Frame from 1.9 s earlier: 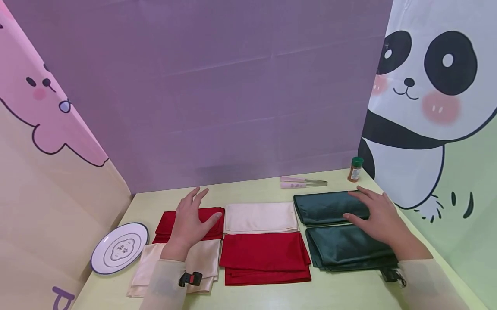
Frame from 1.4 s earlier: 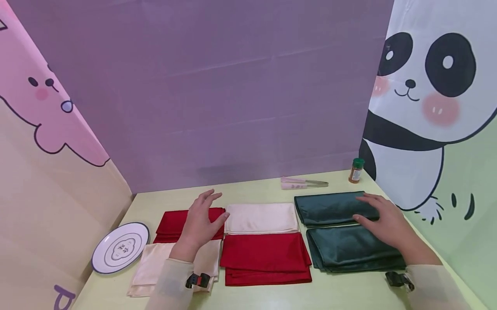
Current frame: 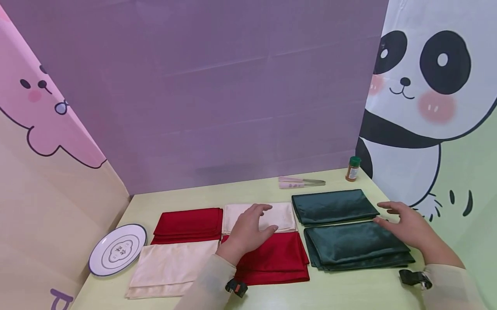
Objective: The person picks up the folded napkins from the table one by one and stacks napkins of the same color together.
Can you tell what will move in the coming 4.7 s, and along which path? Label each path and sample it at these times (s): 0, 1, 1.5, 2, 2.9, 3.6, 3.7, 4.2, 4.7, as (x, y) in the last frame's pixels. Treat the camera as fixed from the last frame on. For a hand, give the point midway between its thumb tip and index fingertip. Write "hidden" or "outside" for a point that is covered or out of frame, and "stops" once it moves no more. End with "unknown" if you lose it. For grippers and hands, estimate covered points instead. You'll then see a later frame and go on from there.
dark green folded napkin: (355, 246) (355, 246) (355, 246) (355, 247) (356, 249) (356, 247) (356, 246) (353, 238) (352, 233)
left hand: (282, 215) (304, 223) (313, 227) (316, 228) (318, 233) (317, 233) (317, 231) (317, 224) (317, 218)
right hand: (380, 210) (384, 218) (386, 221) (386, 225) (385, 228) (386, 227) (385, 226) (386, 219) (384, 211)

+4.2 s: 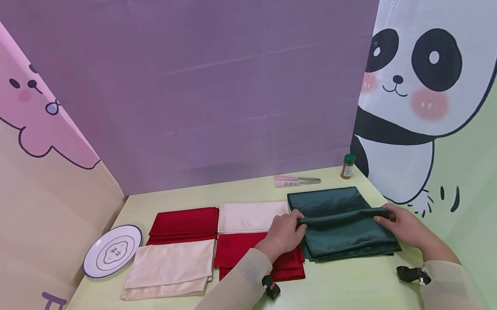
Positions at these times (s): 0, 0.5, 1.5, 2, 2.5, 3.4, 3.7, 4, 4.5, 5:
dark green folded napkin: (348, 235) (346, 230) (344, 231) (344, 228) (339, 222) (333, 214) (331, 209) (331, 206) (327, 202) (327, 203)
left hand: (312, 221) (312, 216) (319, 221) (319, 221) (316, 216) (310, 208) (308, 206) (307, 205) (304, 201) (305, 201)
right hand: (380, 215) (378, 207) (373, 211) (373, 209) (370, 206) (367, 205) (367, 199) (367, 196) (365, 191) (363, 194)

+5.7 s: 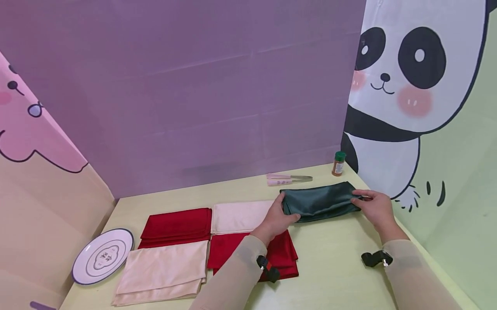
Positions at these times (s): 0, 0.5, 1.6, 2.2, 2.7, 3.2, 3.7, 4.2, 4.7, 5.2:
left hand: (299, 201) (301, 202) (300, 200) (288, 202) (275, 206) (262, 213) (249, 222) (236, 232) (227, 235) (225, 237)
right hand: (357, 194) (359, 197) (361, 192) (357, 188) (343, 190) (327, 195) (314, 201) (305, 206) (297, 213) (292, 226)

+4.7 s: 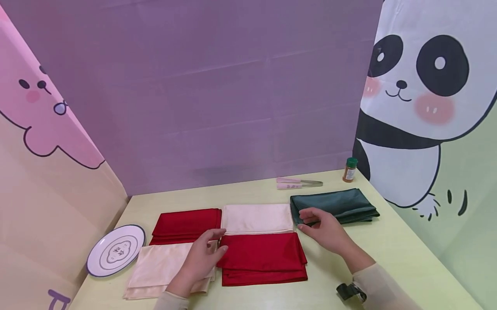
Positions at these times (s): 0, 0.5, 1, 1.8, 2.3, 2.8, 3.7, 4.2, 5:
red folded napkin: (263, 258) (263, 258) (263, 258) (266, 267) (267, 268) (266, 269) (267, 270) (266, 262) (265, 260)
left hand: (236, 235) (234, 238) (235, 241) (238, 247) (239, 249) (239, 252) (239, 251) (239, 244) (239, 239)
right hand: (307, 217) (302, 230) (302, 236) (303, 240) (302, 242) (305, 246) (306, 245) (304, 236) (301, 229)

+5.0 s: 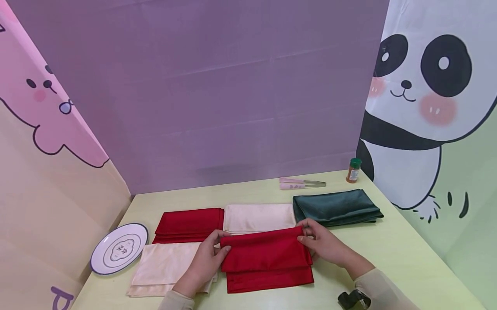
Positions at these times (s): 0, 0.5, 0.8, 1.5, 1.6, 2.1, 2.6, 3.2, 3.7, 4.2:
red folded napkin: (268, 260) (268, 258) (269, 257) (270, 256) (270, 256) (269, 253) (266, 249) (258, 243) (249, 238) (240, 235)
left hand: (241, 238) (240, 236) (242, 239) (243, 245) (243, 245) (243, 242) (241, 239) (230, 233) (223, 229) (216, 225)
right hand: (304, 230) (304, 232) (303, 231) (305, 227) (305, 227) (306, 225) (304, 223) (297, 218) (289, 214) (281, 212)

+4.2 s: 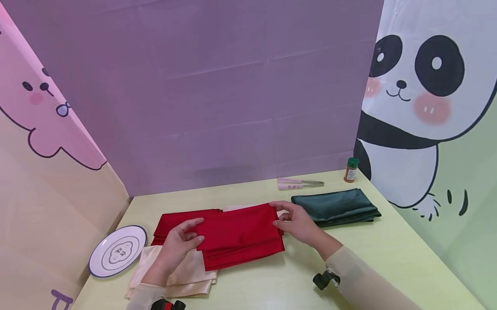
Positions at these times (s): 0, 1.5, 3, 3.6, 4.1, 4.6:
red folded napkin: (239, 236) (219, 230) (203, 225) (194, 225) (190, 226) (189, 225)
left hand: (215, 226) (197, 222) (183, 214) (177, 212) stops
right hand: (279, 212) (257, 211) (244, 209) (235, 213) (231, 215) (229, 214)

